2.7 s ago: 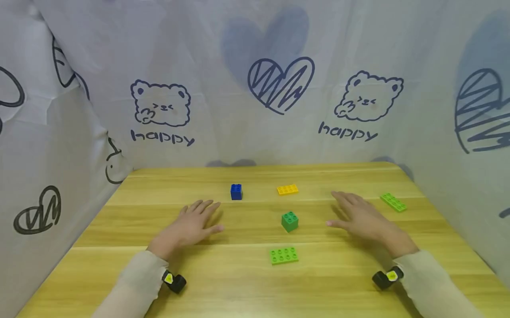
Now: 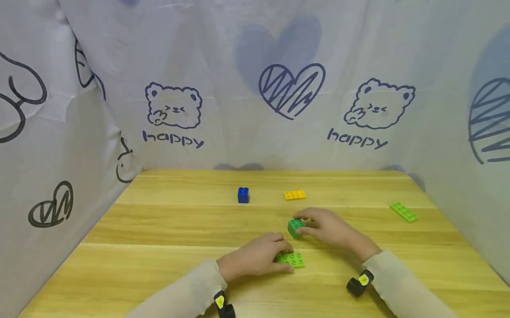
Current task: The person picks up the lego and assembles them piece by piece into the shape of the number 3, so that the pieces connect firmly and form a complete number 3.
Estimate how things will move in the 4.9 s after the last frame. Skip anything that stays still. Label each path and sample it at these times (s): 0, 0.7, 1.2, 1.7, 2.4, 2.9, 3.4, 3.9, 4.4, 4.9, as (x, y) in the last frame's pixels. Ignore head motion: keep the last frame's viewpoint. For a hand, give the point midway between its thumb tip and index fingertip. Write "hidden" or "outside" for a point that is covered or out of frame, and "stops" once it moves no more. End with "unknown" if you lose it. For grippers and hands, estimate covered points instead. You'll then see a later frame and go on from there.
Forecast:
light green flat lego plate: (291, 260) (287, 257) (284, 252) stops
green square lego brick: (296, 228) (299, 228) (299, 228) (301, 226) (299, 236) (296, 241) (293, 243) stops
left hand: (289, 255) (286, 253) (282, 248) stops
right hand: (291, 220) (291, 220) (292, 221) (293, 220) (291, 230) (288, 234) (285, 237) stops

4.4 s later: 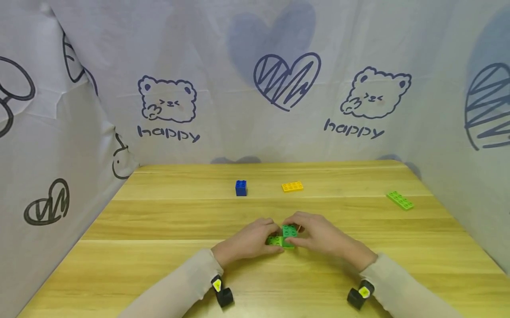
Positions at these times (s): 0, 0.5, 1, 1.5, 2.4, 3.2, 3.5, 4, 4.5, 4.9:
right hand: (281, 229) (280, 229) (278, 229) (280, 233) (284, 231) (291, 220) (306, 205) (332, 192) (353, 188) (367, 188)

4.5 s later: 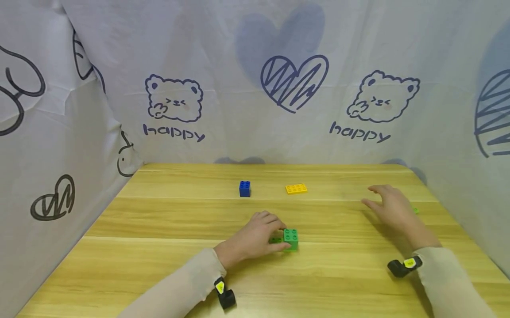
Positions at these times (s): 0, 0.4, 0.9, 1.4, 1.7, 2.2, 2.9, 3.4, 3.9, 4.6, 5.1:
light green flat lego plate: (415, 209) (415, 209) (403, 202) (406, 203) (406, 203) (404, 203) (394, 198) (376, 191) (357, 188) (329, 198) (314, 211)
right hand: (358, 191) (372, 192) (389, 196) (397, 200) (396, 201) (397, 202) (385, 197) (369, 190) (352, 187) (325, 197) (310, 210)

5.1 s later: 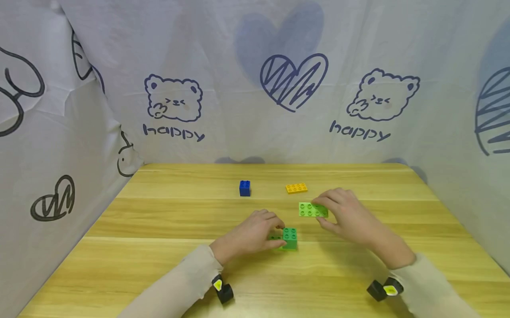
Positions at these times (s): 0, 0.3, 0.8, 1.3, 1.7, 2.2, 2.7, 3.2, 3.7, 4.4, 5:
light green flat lego plate: (279, 238) (279, 239) (281, 246) stops
light green flat lego plate: (313, 209) (307, 216) (295, 228) (288, 231) (286, 232) stops
left hand: (282, 231) (282, 232) (282, 233) (283, 232) (284, 232) (284, 232) (285, 229) (284, 230) (284, 230) (281, 230) (270, 207)
right hand: (310, 209) (303, 215) (293, 225) (286, 227) (285, 227) (284, 228) (285, 228) stops

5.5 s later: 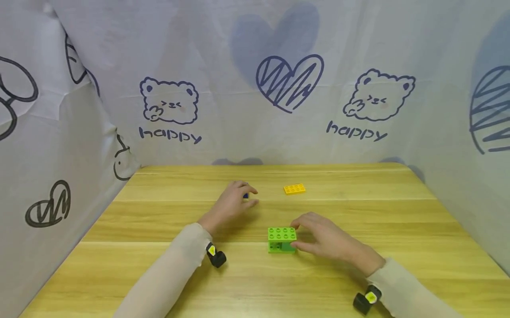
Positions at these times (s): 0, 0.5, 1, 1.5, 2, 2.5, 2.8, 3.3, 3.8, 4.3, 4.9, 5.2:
blue square lego brick: (245, 194) (244, 189) (244, 188) (245, 191) (252, 192) (264, 196) (272, 203) (283, 218) (288, 226) (291, 226) stops
left hand: (256, 195) (249, 185) (247, 185) (247, 187) (255, 187) (267, 193) (274, 200) (285, 214) (289, 222) stops

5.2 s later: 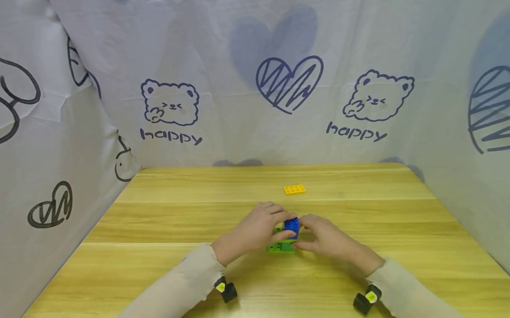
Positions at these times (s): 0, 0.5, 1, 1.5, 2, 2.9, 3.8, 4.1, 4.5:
left hand: (291, 223) (290, 223) (288, 223) (288, 222) (289, 223) (287, 224) (281, 224) stops
right hand: (287, 234) (287, 234) (286, 235) (287, 235) (286, 236) (285, 234) (289, 224) (292, 211) (294, 201)

